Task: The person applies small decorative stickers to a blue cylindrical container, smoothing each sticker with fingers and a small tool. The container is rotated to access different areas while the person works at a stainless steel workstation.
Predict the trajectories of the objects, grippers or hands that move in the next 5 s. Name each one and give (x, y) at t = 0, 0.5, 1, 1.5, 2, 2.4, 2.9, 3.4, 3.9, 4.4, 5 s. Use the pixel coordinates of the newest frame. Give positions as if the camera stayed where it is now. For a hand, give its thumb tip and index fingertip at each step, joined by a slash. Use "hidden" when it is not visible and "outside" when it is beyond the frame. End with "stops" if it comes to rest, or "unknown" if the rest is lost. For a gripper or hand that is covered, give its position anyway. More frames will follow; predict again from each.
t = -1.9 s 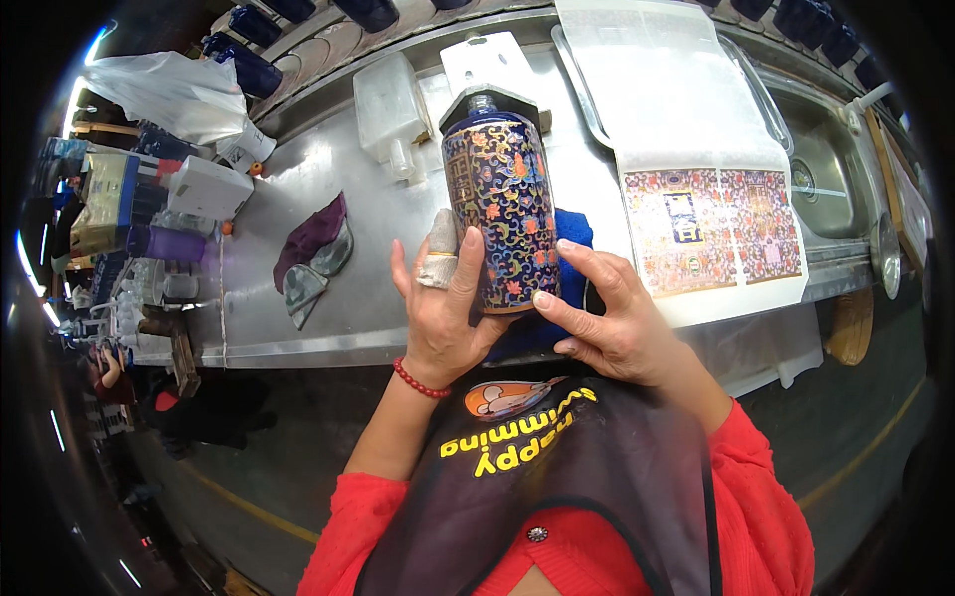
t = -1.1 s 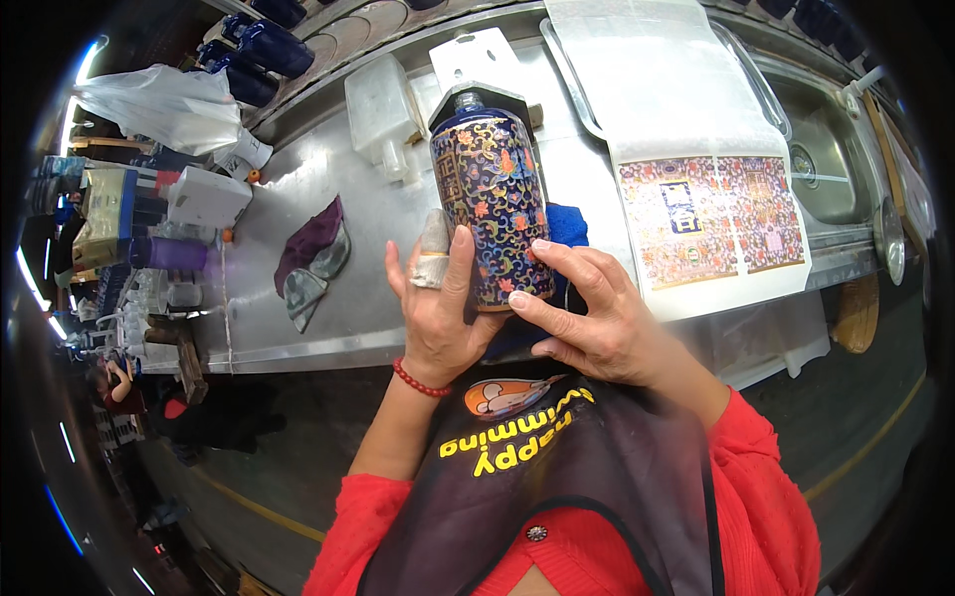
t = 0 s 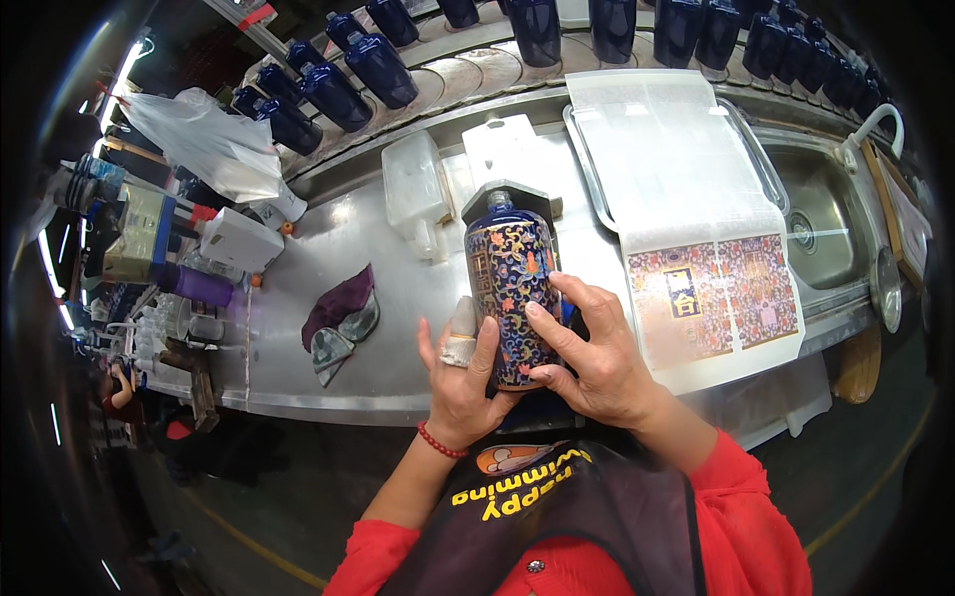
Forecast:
small black squeegee with blade: hidden hidden hidden hidden hidden (558, 234) (569, 234) (573, 231) (577, 223) hidden hidden
left hand: (533, 383)/(492, 316) (532, 387)/(494, 319) (532, 388)/(493, 319) (533, 391)/(492, 319) (527, 388)/(463, 312) (527, 389)/(468, 312) (522, 414)/(468, 310) (522, 415)/(469, 310) (472, 328)/(464, 275) (472, 256)/(505, 235) (475, 254)/(505, 236)
right hand: (527, 367)/(527, 303) (510, 319)/(516, 237) (518, 297)/(539, 220) (539, 277)/(548, 222) (536, 286)/(548, 223) (527, 292)/(533, 226) (529, 293)/(529, 231) (531, 286)/(530, 226) (543, 276)/(546, 216) (543, 291)/(546, 232) (544, 296)/(548, 236)

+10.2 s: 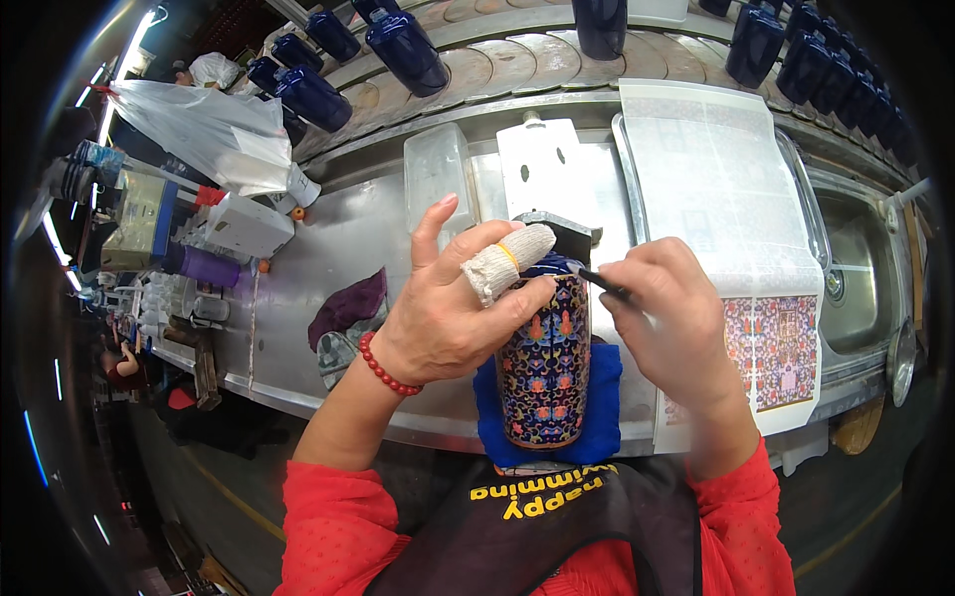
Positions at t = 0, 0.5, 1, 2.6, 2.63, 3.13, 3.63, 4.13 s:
small black squeegee with blade: (609, 286) (687, 268) (657, 244) (586, 242) (586, 242) (615, 233) (578, 243) (578, 241)
left hand: (502, 299)/(548, 286) (575, 464)/(584, 391) (571, 448)/(548, 374) (536, 282)/(522, 238) (535, 281)/(522, 238) (536, 277)/(520, 243) (536, 278)/(524, 235) (535, 280)/(523, 234)
right hand: (614, 299)/(606, 269) (684, 256)/(681, 214) (642, 234)/(634, 203) (559, 266)/(566, 252) (559, 266)/(567, 253) (578, 245)/(560, 229) (560, 265)/(567, 254) (559, 265)/(566, 252)

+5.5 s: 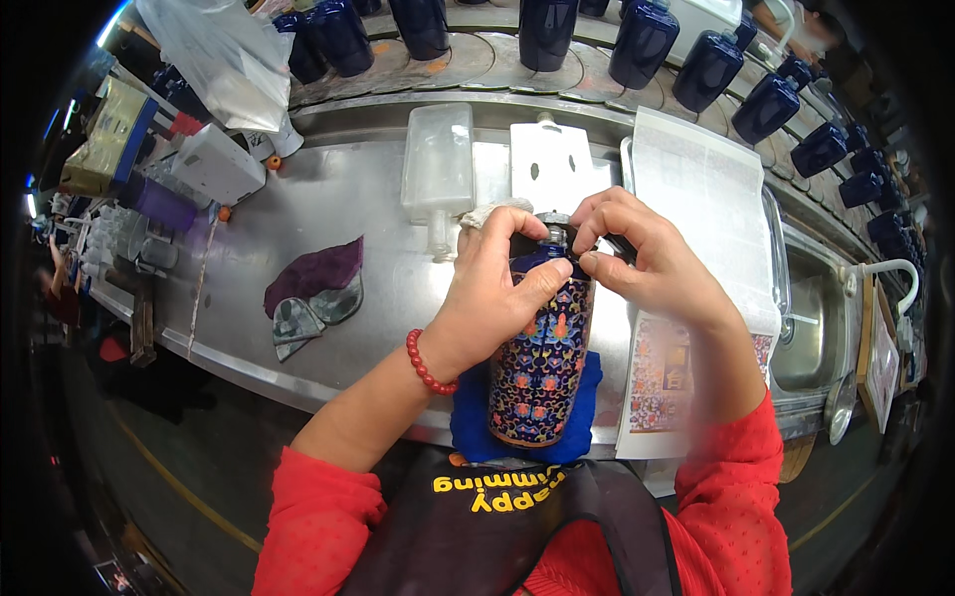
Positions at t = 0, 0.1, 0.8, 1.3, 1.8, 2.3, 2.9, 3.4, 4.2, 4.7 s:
small black squeegee with blade: (616, 249) (623, 256) (616, 267) (618, 267) (621, 285) (617, 295) hidden hidden hidden hidden
left hand: (551, 269)/(538, 233) (551, 270)/(537, 230) (537, 276)/(533, 247) (522, 266)/(518, 245) (535, 272)/(524, 250) (542, 274)/(527, 242) (529, 289)/(520, 234) (545, 278)/(523, 235) (518, 294)/(518, 251) (552, 361)/(534, 266)
right hand: (587, 266)/(588, 255) (589, 274)/(591, 261) (571, 278)/(587, 260) (574, 278)/(583, 255) (596, 312)/(575, 273) (583, 327)/(570, 280) (580, 330)/(580, 275) (581, 335)/(584, 278) (569, 355)/(577, 283) (564, 356)/(575, 284)

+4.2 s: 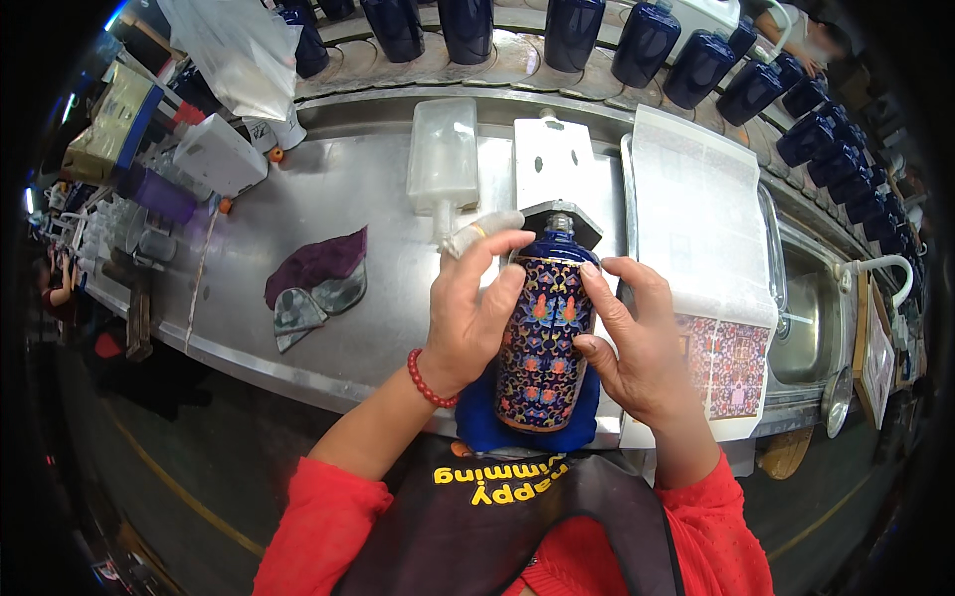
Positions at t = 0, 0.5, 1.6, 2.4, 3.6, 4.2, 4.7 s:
left hand: (526, 279)/(525, 239) (560, 346)/(541, 253) (564, 361)/(546, 262) unknown
right hand: (575, 341)/(583, 269) (569, 344)/(581, 270) (565, 347)/(576, 271) (563, 338)/(570, 268) (566, 361)/(577, 283) stops

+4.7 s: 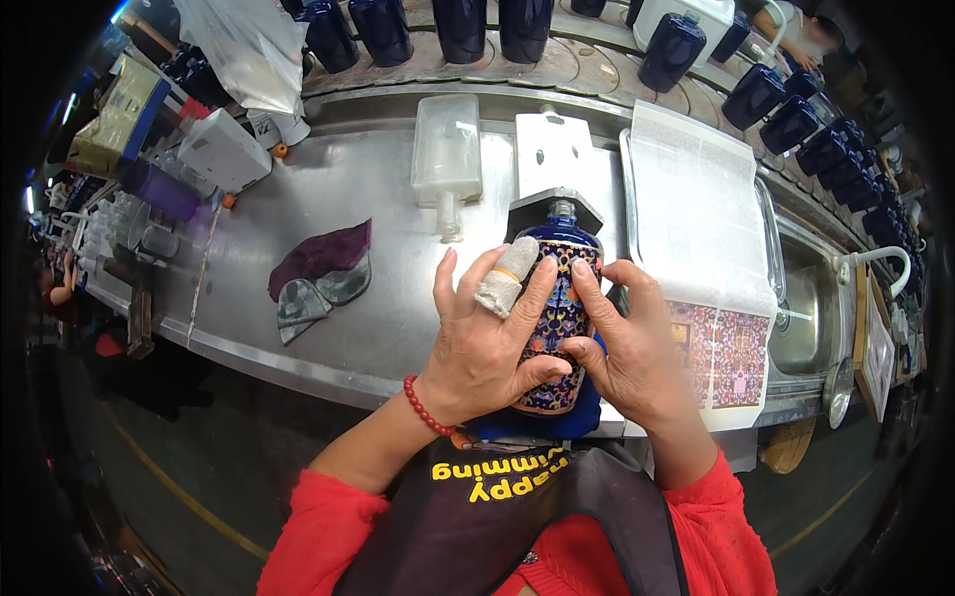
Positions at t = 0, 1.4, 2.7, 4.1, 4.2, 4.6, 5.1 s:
left hand: (573, 376)/(546, 265) (583, 372)/(562, 269) (554, 345)/(540, 249) (567, 331)/(556, 242) stops
right hand: (566, 346)/(576, 268) (572, 321)/(578, 242) (622, 291)/(616, 254) (623, 280)/(578, 247) stops

